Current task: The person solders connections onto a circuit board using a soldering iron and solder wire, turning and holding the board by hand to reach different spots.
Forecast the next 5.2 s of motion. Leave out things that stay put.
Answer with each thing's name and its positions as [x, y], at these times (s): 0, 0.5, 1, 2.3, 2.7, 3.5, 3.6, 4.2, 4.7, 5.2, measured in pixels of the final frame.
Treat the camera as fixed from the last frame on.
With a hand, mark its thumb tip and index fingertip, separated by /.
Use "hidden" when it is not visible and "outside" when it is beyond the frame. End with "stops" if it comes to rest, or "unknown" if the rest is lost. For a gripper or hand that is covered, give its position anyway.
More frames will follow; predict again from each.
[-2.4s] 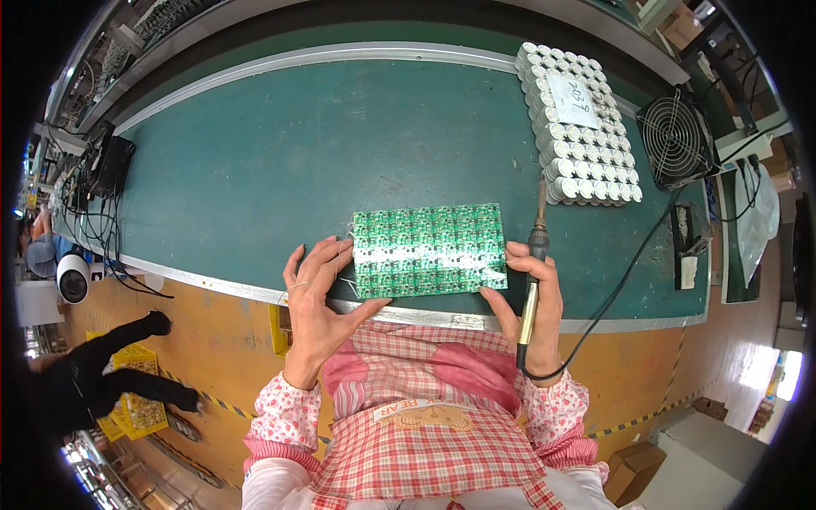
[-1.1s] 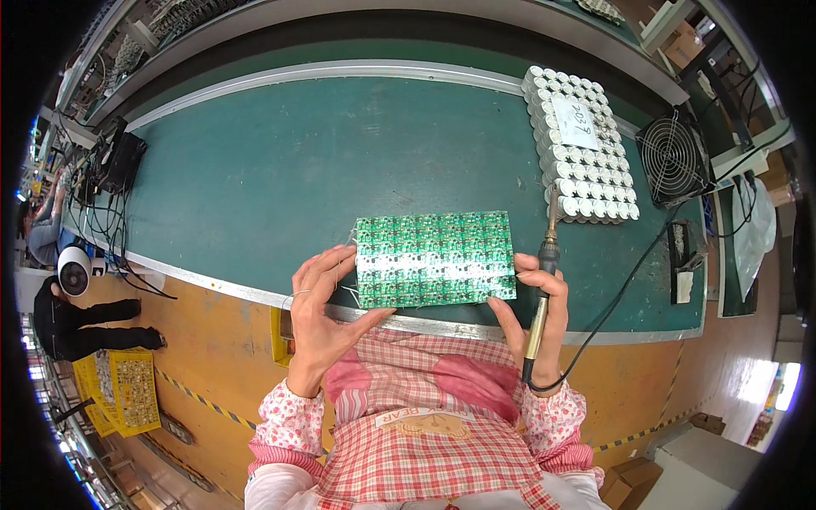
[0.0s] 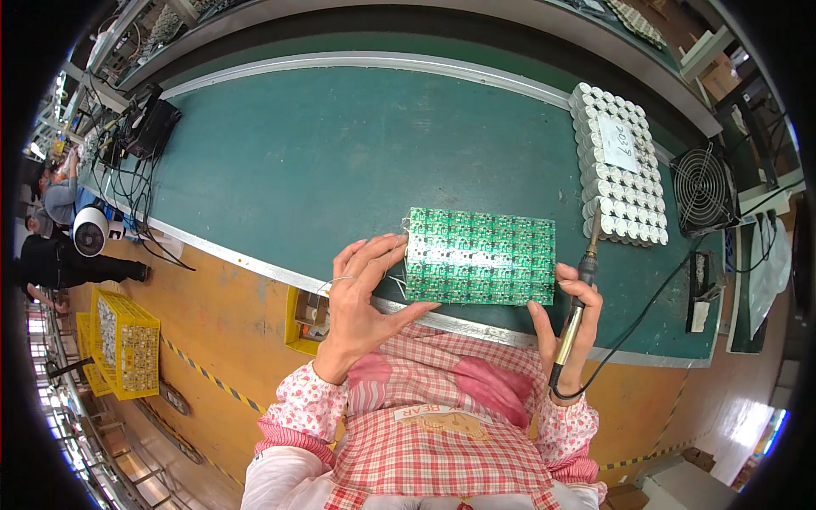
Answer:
soldering iron: [581, 288] [581, 288] [581, 285] [576, 289] [575, 289] [575, 290] [576, 289] [570, 273] [652, 315] [709, 324]
thin solder wire: [343, 278] [343, 275] hidden hidden [340, 276] [342, 272] [343, 272] [350, 281] [363, 303] [387, 298]
right hand: [528, 303]/[560, 285] [529, 300]/[561, 282] [531, 300]/[559, 280] [525, 302]/[555, 284] [525, 300]/[555, 283] [525, 302]/[555, 283] [525, 301]/[556, 282] [529, 285]/[552, 260] [620, 318]/[633, 301] [710, 319]/[715, 308]

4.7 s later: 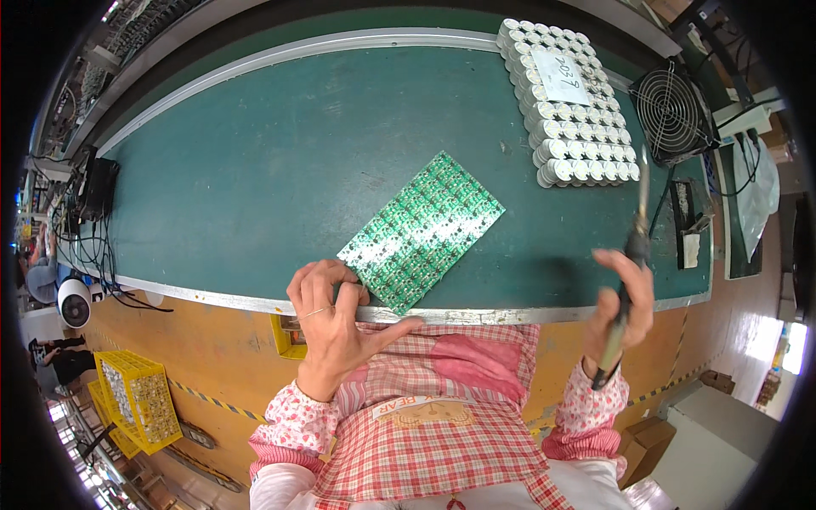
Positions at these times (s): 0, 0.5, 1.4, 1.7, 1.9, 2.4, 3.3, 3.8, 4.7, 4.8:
green circuit board panel: [422, 232] [429, 233] [436, 233] [435, 231] [433, 231] [432, 235] [435, 244] stops
soldering iron: [634, 268] [703, 256] [538, 331] [514, 340] [507, 336] [520, 332] [506, 344] [496, 340] stops
thin solder wire: [316, 311] [339, 300] [347, 266] [349, 263] [361, 268] [335, 250] [368, 254] [373, 255] stops
left hand: [408, 314]/[359, 303] [424, 313]/[381, 308] [420, 259]/[416, 259] [417, 265]/[407, 276] [427, 278]/[418, 283] [411, 281]/[395, 270] [436, 272]/[424, 278] [440, 274]/[426, 279] stops
right hand: [597, 277]/[609, 254] [703, 251]/[706, 238] [512, 324]/[522, 309] [493, 328]/[498, 314] [483, 326]/[496, 312] [480, 324]/[507, 303] [470, 326]/[504, 315] [458, 319]/[493, 309] stops

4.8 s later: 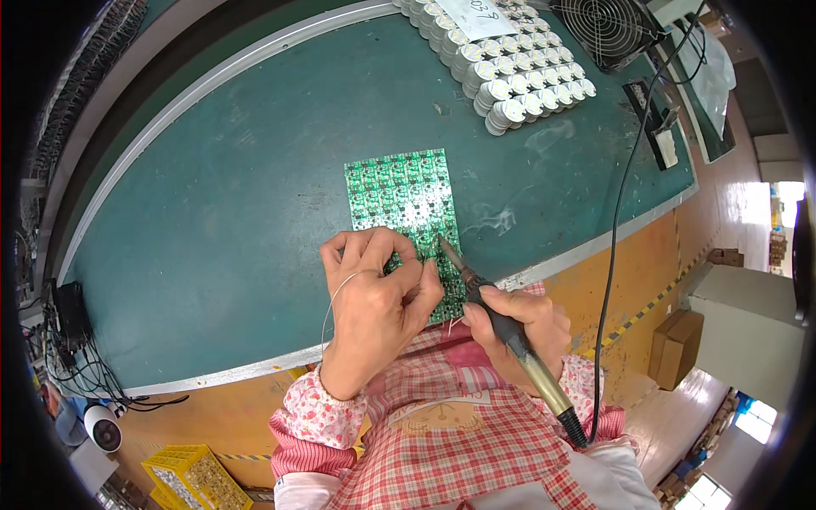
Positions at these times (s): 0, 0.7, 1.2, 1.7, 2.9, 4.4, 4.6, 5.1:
green circuit board panel: [405, 237] [406, 236] [406, 237] [405, 237] [399, 235] [345, 250] [352, 241] [349, 221]
soldering iron: [501, 321] [511, 321] [505, 322] [516, 316] [537, 249] [450, 227] [454, 214] [459, 192]
thin solder wire: [348, 277] [348, 277] [347, 276] [347, 278] [365, 335] [294, 283] [299, 270] [297, 253]
left hand: [424, 268]/[411, 276] [423, 267]/[411, 278] [424, 268]/[411, 277] [421, 269]/[409, 277] [453, 306]/[413, 301] [348, 270]/[327, 268] [346, 257]/[329, 259] [347, 241]/[331, 242]
right hand: [457, 307]/[487, 290] [469, 306]/[498, 287] [461, 308]/[492, 290] [464, 309]/[498, 288] [508, 256]/[510, 233] [428, 253]/[418, 241] [429, 240]/[423, 225] [426, 216]/[426, 195]

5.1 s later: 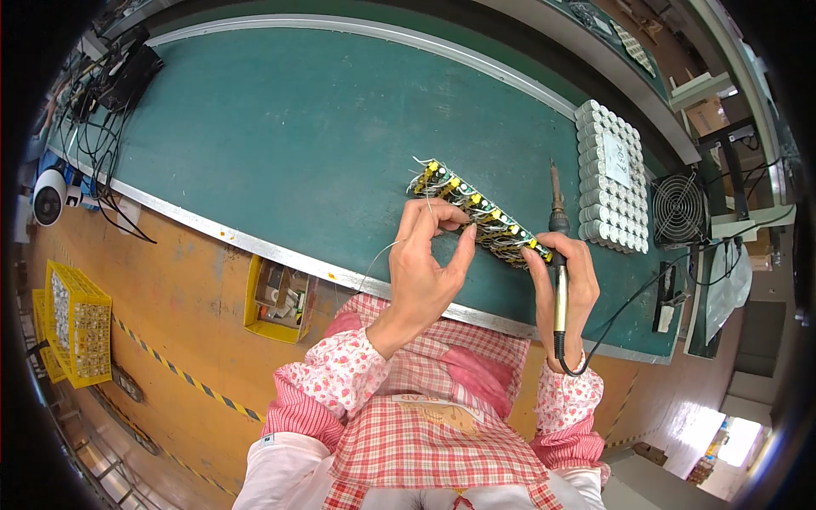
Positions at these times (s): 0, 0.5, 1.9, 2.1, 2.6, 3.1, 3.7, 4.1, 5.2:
green circuit board panel: [482, 217] [480, 216] [436, 224] [439, 232] [429, 241] [430, 247] [430, 249] [430, 249] [447, 233]
soldering iron: [560, 250] [558, 246] [507, 279] [511, 286] [542, 283] [541, 243] [538, 240] [540, 239] [518, 287]
thin solder wire: [427, 208] [427, 207] [393, 230] [384, 223] [376, 224] [372, 227] [374, 228] [374, 229] [390, 211]
left hand: [469, 228]/[461, 220] [465, 225]/[462, 218] [433, 243]/[428, 231] [428, 241]/[419, 228] [421, 250]/[413, 239] [417, 254]/[411, 240] [418, 255]/[412, 240] [419, 257]/[412, 242] [430, 242]/[421, 227]
right hand: [526, 251]/[542, 238] [525, 249]/[541, 235] [483, 294]/[491, 271] [467, 315]/[493, 279] [535, 265]/[529, 265] [537, 220]/[526, 234] [534, 216]/[521, 233] [537, 217]/[523, 233] [484, 302]/[506, 273]

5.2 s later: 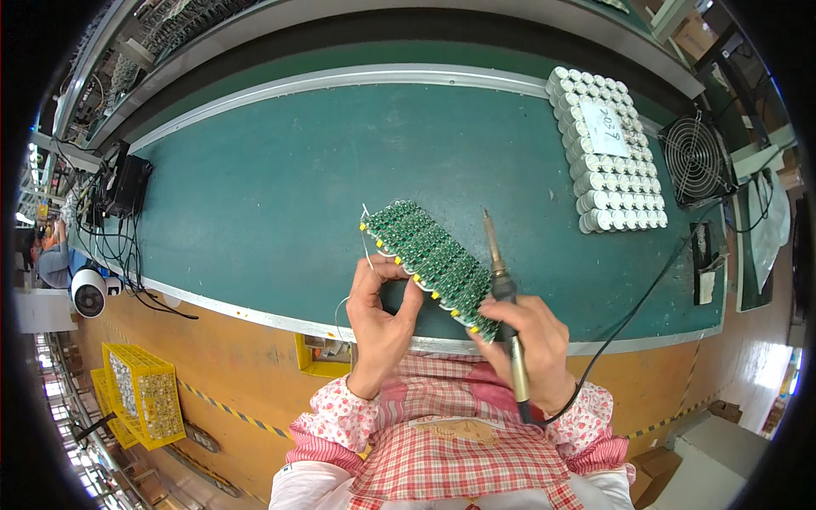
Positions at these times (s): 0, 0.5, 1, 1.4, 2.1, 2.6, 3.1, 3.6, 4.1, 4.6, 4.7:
green circuit board panel: [433, 265] [470, 266] [475, 272] stops
soldering iron: [507, 310] [560, 292] [576, 325] [567, 310] [563, 293] [564, 295] [566, 294] [580, 343] [552, 368] [545, 367] [543, 368]
thin solder wire: [370, 261] [367, 276] [357, 307] [342, 334] [367, 256] [365, 261] [364, 262] [377, 332] [421, 330] stops
left hand: [416, 279]/[402, 269] [421, 305]/[407, 281] [395, 314]/[402, 310] [389, 317]/[394, 309] [421, 318]/[393, 237] [422, 320]/[391, 241] [424, 320]/[391, 243] [430, 327]/[429, 329] [474, 324]/[463, 332] stops
right hand: [478, 331]/[487, 301] [541, 305]/[544, 284] [551, 328]/[563, 317] [538, 318]/[548, 299] [526, 309]/[546, 281] [528, 309]/[548, 281] [529, 308]/[551, 281] [556, 345]/[564, 328] [529, 362]/[537, 348] [523, 361]/[532, 344] [522, 362]/[531, 344]

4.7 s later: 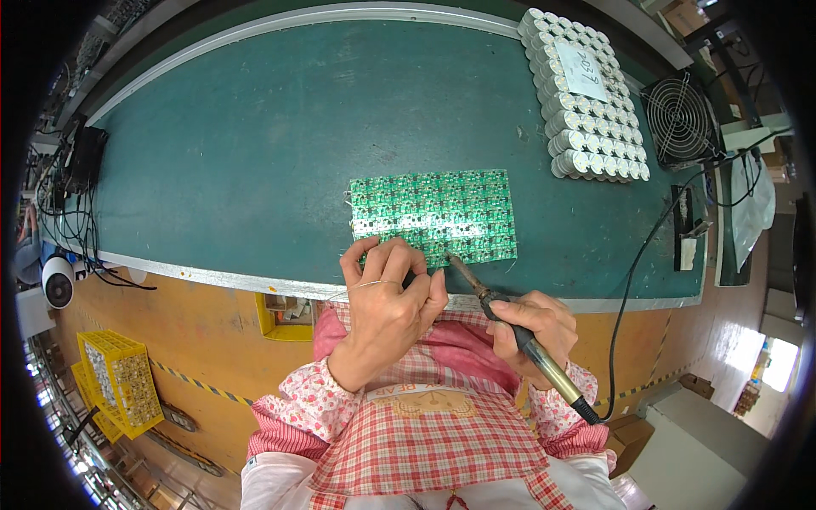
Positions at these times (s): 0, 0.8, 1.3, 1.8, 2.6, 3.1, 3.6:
green circuit board panel: [433, 219] [434, 219] [433, 220] [435, 220] [458, 212] [411, 212] [431, 223]
soldering iron: [514, 328] [552, 315] [544, 239] [538, 227] [552, 250] [524, 230] [535, 243]
thin solder wire: [374, 283] [363, 288] [310, 232] [319, 231] [360, 213] [339, 210] [317, 207]
left hand: [433, 275]/[421, 283] [426, 280]/[413, 290] [369, 260]/[338, 225] [395, 273]/[351, 176] [417, 259]/[371, 168] [382, 263]/[336, 174] [378, 271]/[344, 180]
right hand: [488, 320]/[499, 300] [530, 311]/[541, 289] [501, 260]/[524, 222] [489, 258]/[518, 207] [514, 243]/[536, 198] [472, 254]/[506, 207] [478, 265]/[523, 221]

